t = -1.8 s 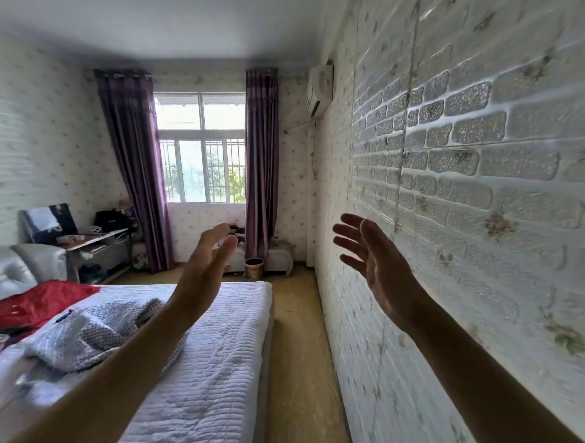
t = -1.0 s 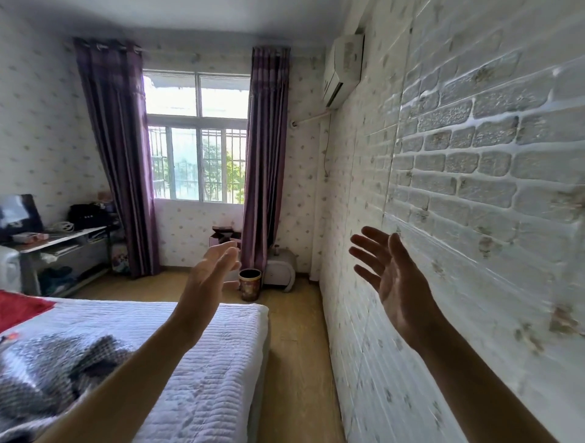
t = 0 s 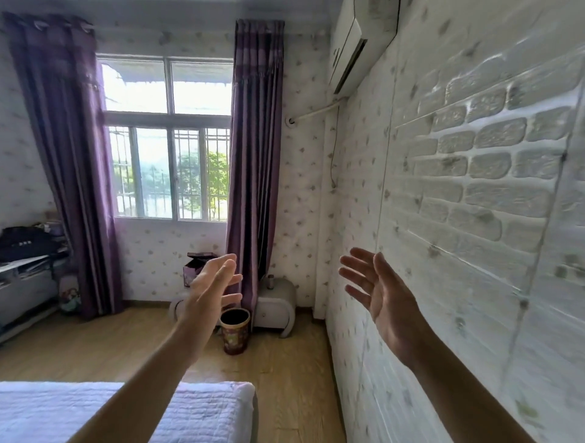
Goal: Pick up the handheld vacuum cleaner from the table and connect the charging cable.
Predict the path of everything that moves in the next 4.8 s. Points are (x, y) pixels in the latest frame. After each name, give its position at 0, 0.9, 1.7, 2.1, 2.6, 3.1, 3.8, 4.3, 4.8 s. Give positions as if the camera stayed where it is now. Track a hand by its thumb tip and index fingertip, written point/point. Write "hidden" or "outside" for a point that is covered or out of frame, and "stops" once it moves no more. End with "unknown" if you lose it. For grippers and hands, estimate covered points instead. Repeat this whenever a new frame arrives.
left hand: (230, 262)/(238, 252) (272, 207)/(274, 210) (242, 192)/(239, 196) (214, 194)/(210, 196) (178, 191)/(174, 193) (121, 196)/(118, 197) (50, 196)/(46, 198) (5, 199)/(1, 202) outside
right hand: (374, 257)/(346, 252) (316, 205)/(308, 206) (271, 188)/(266, 191) (242, 187)/(234, 190) (202, 186)/(193, 188) (153, 187)/(142, 190) (88, 187)/(76, 190) (49, 188)/(38, 193) (14, 189)/(6, 195)

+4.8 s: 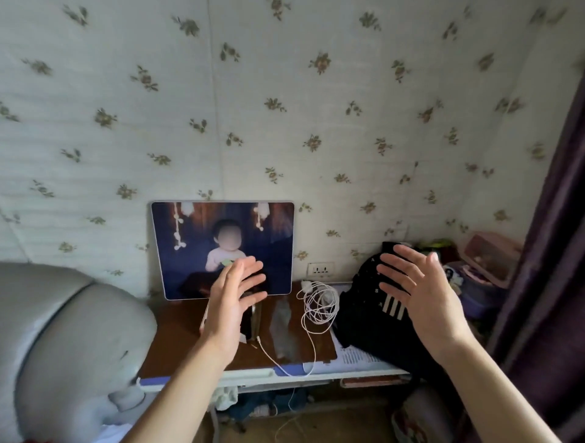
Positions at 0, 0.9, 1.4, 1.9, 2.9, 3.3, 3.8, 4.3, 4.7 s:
black handheld vacuum cleaner: (249, 322) (249, 322) (249, 322) (249, 322) (253, 303) (253, 285) (244, 283) (261, 261) (274, 249)
white charging cable with plug: (319, 306) (319, 306) (319, 306) (319, 306) (319, 306) (321, 306) (319, 304) (314, 273) (317, 269)
left hand: (241, 262)/(255, 257) (250, 247)/(255, 249) (245, 274)/(251, 281) (261, 310)/(247, 308) (265, 308)/(252, 303) (254, 286)/(258, 286) (245, 283)/(248, 285) (257, 260)/(264, 265) (266, 251)/(278, 250)
right hand: (426, 249)/(392, 245) (347, 218)/(330, 223) (300, 251)/(290, 254) (279, 293)/(271, 296) (283, 314)/(280, 312) (259, 340)/(263, 340) (265, 334)/(264, 336) (275, 257)/(272, 260) (280, 256)/(279, 256)

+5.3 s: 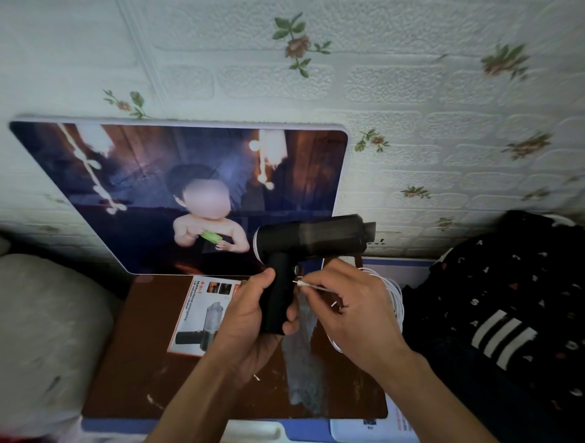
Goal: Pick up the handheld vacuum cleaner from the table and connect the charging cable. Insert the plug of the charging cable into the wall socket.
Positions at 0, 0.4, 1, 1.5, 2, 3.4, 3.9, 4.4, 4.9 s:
black handheld vacuum cleaner: (294, 248) (295, 252) (299, 251) (307, 256) (318, 261) (326, 255) (326, 234) (340, 231) (335, 232)
white charging cable with plug: (384, 294) (386, 297) (391, 299) (396, 303) (400, 310) (407, 294) (393, 293) (370, 307) (369, 306)
left hand: (278, 269)/(299, 279) (278, 272)/(299, 286) (285, 273)/(305, 285) (290, 276)/(313, 293) (300, 278)/(315, 291) (327, 282)/(323, 292) (334, 261)/(322, 268) (350, 260)/(328, 274) (348, 259)/(325, 278)
right hand: (305, 283)/(303, 282) (306, 288)/(301, 288) (310, 289)/(301, 285) (314, 295)/(309, 294) (319, 300)/(321, 300) (328, 293)/(322, 287) (402, 255)/(396, 257) (390, 282)/(387, 283) (374, 284)/(385, 293)

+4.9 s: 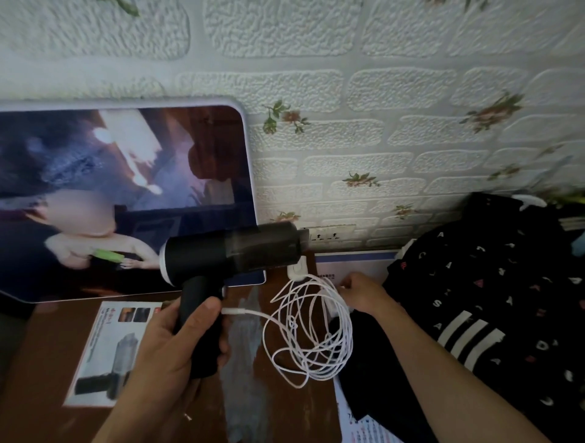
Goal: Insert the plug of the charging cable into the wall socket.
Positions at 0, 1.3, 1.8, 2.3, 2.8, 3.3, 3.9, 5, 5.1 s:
black handheld vacuum cleaner: (218, 265) (208, 256) (219, 255) (223, 249) (226, 244) (225, 240) (229, 241) (172, 244) (129, 257)
white charging cable with plug: (311, 326) (308, 320) (311, 319) (311, 318) (311, 316) (309, 315) (309, 312) hidden hidden
left hand: (229, 309)/(229, 316) (220, 288)/(229, 293) (234, 292)/(234, 290) (235, 286)/(237, 285) (239, 280)/(241, 281) (236, 263)/(243, 273) (238, 266)/(240, 275) (188, 312)/(206, 298) (154, 346)/(180, 320)
right hand: (325, 289)/(339, 296) (333, 253)/(332, 252) (340, 255)/(335, 255) (338, 254)/(332, 256) (336, 252)/(332, 254) (329, 254)/(329, 250) (330, 246)/(333, 244) (317, 248)/(284, 259) (281, 278)/(249, 280)

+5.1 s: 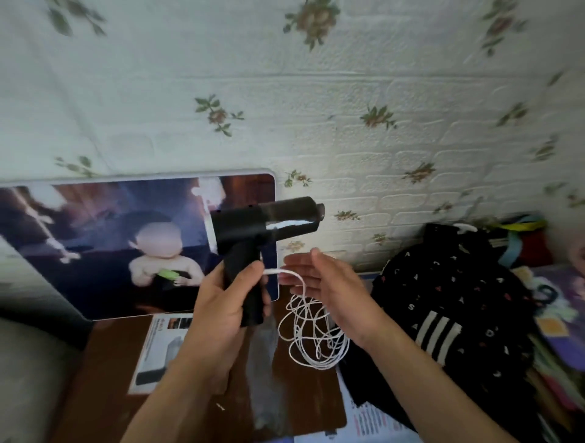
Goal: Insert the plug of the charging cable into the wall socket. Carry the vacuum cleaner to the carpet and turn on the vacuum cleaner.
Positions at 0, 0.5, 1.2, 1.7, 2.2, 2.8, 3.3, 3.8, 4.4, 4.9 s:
black handheld vacuum cleaner: (253, 236) (236, 290) hidden hidden hidden hidden hidden hidden hidden hidden
white charging cable with plug: (315, 329) outside outside hidden hidden hidden hidden hidden hidden hidden
left hand: (265, 268)/(268, 264) (241, 336)/(256, 290) unknown
right hand: (306, 255)/(286, 264) (254, 324)/(239, 308) unknown

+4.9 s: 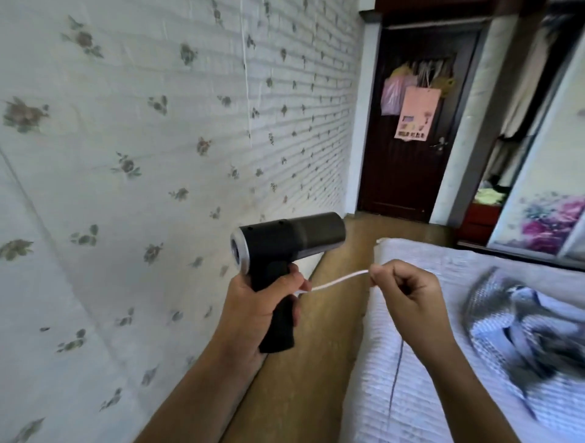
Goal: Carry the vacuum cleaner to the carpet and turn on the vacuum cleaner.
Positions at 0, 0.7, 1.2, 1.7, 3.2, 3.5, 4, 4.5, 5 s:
black handheld vacuum cleaner: (278, 253) (306, 167) (363, 141) (380, 137) (403, 128) (407, 126) (431, 129) (474, 134) (500, 146)
white charging cable with plug: (355, 274) (346, 198) (392, 167) (404, 155) (415, 136) (418, 133) (441, 137) (476, 147) (500, 159)
left hand: (299, 275)/(298, 273) (314, 177)/(317, 177) (368, 148)/(369, 150) (381, 141)/(383, 143) (404, 131)/(405, 132) (407, 128)/(409, 129) (431, 131)/(432, 131) (471, 134)/(473, 138) (497, 146)/(499, 149)
right hand: (372, 268)/(379, 294) (356, 193)/(354, 209) (400, 167)/(396, 175) (409, 153)/(404, 159) (420, 135)/(417, 138) (422, 132)/(419, 134) (443, 137)/(440, 139) (479, 147)/(475, 148) (502, 159)/(497, 160)

